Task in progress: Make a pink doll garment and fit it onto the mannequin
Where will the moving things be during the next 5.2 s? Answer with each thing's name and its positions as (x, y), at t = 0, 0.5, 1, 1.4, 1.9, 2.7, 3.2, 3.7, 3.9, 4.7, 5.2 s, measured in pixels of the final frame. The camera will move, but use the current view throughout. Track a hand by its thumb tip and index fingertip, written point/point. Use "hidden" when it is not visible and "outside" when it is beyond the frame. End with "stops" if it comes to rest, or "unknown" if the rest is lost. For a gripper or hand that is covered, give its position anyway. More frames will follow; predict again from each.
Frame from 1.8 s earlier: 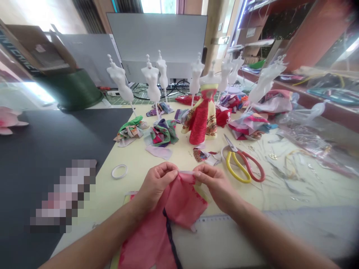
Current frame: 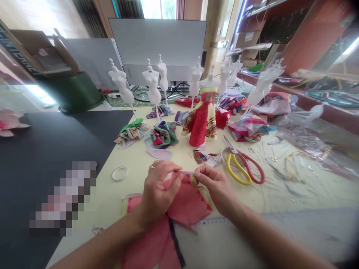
left hand: (178, 174)/(180, 169) (184, 180)/(189, 180) (183, 183)/(187, 186) (184, 180)/(186, 186) (185, 180)/(186, 185) (187, 183)/(188, 189) (189, 180)/(190, 185) (189, 180)/(190, 187) (189, 181)/(188, 188) (190, 183)/(190, 190) (190, 182)/(190, 182)
right hand: (194, 172)/(196, 178) (190, 178)/(191, 183) (190, 184)/(190, 188) (189, 181)/(191, 186) (190, 179)/(192, 186) (192, 184)/(194, 187) (192, 180)/(195, 184) (191, 180)/(193, 185) (191, 182)/(192, 187) (193, 185)/(193, 191) (192, 181)/(193, 188)

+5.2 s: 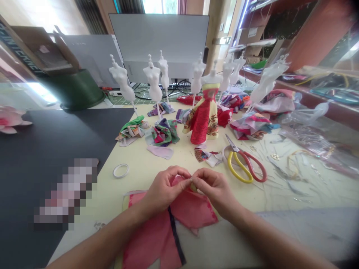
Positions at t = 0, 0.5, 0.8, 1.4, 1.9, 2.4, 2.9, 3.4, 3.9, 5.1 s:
white tape backing strip: hidden hidden hidden hidden (182, 176) hidden hidden hidden (182, 177) (175, 163)
left hand: (191, 179)/(191, 179) (191, 184)/(190, 189) (190, 183)/(189, 188) (189, 181)/(189, 186) (185, 179)/(187, 175) (185, 180)/(188, 181) (185, 183)/(188, 184) (185, 179)/(187, 184) (184, 175)/(185, 180) (170, 157)/(169, 167)
right hand: (193, 178)/(194, 185) (193, 185)/(194, 189) (193, 184)/(193, 187) (194, 183)/(193, 184) (191, 179)/(194, 183) (192, 181)/(191, 184) (194, 182)/(190, 187) (191, 180)/(193, 184) (193, 176)/(195, 180) (202, 178)/(202, 180)

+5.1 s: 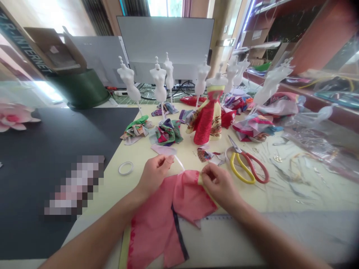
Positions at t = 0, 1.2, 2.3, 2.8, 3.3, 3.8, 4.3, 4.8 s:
left hand: (174, 156)/(173, 165) (195, 182)/(194, 190) (172, 156)/(178, 157) (163, 152)/(165, 154) (164, 179)/(163, 183) (161, 181)/(160, 185) (162, 185)/(164, 180) (183, 176)/(179, 179)
right hand: (205, 177)/(205, 179) (198, 182)/(195, 175) (212, 177)/(209, 180) unknown

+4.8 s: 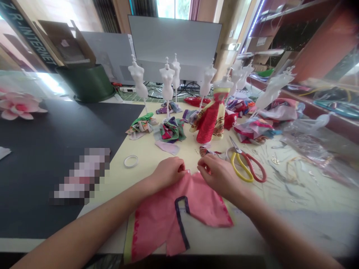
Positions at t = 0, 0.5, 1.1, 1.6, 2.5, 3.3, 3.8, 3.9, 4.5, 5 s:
pink doll garment: (177, 208) (179, 203) (178, 202) (177, 205) (172, 212) (174, 194) (179, 175) (184, 148) (181, 193) (183, 186)
left hand: (186, 171)/(182, 174) (188, 169)/(188, 166) (184, 164)/(186, 159) (183, 172)/(191, 164) (174, 183)/(174, 173) (185, 167)/(185, 151) (177, 159)/(170, 162) (174, 143)/(170, 146) (166, 206)/(179, 209) (177, 177)/(172, 185)
right hand: (203, 167)/(202, 170) (198, 172)/(195, 175) (204, 167)/(200, 169) (207, 176)/(190, 161) (198, 163)/(184, 164) (207, 163)/(206, 154) (214, 150)/(215, 147) (223, 142)/(224, 140) (222, 211)/(216, 209) (219, 188)/(218, 187)

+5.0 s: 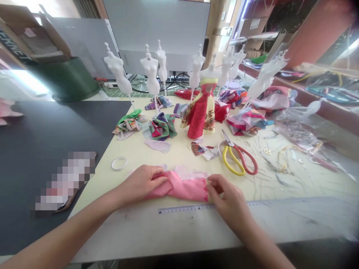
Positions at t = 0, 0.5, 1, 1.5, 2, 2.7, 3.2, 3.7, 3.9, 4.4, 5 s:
pink doll garment: (173, 185) (173, 181) (174, 181) (176, 179) (166, 179) (167, 180) (167, 180) (173, 180) (172, 180) stops
red and yellow scissors: (236, 154) (236, 154) (236, 154) (236, 154) (236, 154) (236, 154) (235, 154) (236, 153) (272, 162) (270, 203) (257, 200)
left hand: (166, 177)/(162, 185) (168, 170)/(171, 170) (169, 169)/(170, 164) (170, 169)/(171, 155) (201, 201)/(206, 189) (200, 204)/(203, 187) (199, 201)/(205, 188) (208, 199)/(212, 188) (207, 196)/(210, 188) (198, 191)/(207, 190) (196, 191)/(206, 191)
right hand: (210, 185)/(209, 184) (210, 181)/(208, 174) (212, 179)/(210, 172) (214, 179)/(213, 177) (216, 179)/(214, 173) (215, 178)/(215, 175) (244, 164)/(246, 162) (240, 159)/(245, 153) (262, 173)/(260, 160) (270, 217)/(268, 192) (256, 208)/(255, 189)

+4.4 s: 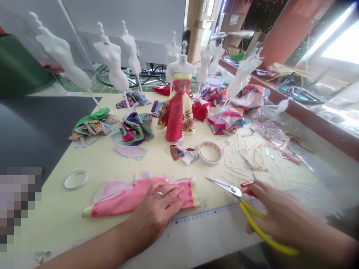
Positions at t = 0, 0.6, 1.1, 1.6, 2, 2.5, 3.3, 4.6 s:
red and yellow scissors: (247, 204) (236, 201) (233, 198) (234, 199) (234, 198) (241, 197) (251, 209) (226, 210)
left hand: (174, 206)/(185, 202) (172, 206)/(184, 203) (173, 205)/(184, 203) (173, 205)/(183, 202) (173, 205)/(184, 202) (174, 207)/(184, 202) (179, 215)/(189, 200) (163, 185)/(168, 180)
right hand: (247, 221)/(245, 194) (234, 213)/(234, 191) (233, 208)/(231, 189) (235, 205)/(234, 190) (233, 211)/(233, 190) (238, 207)/(240, 186) (248, 223)/(247, 199) (231, 211)/(229, 199)

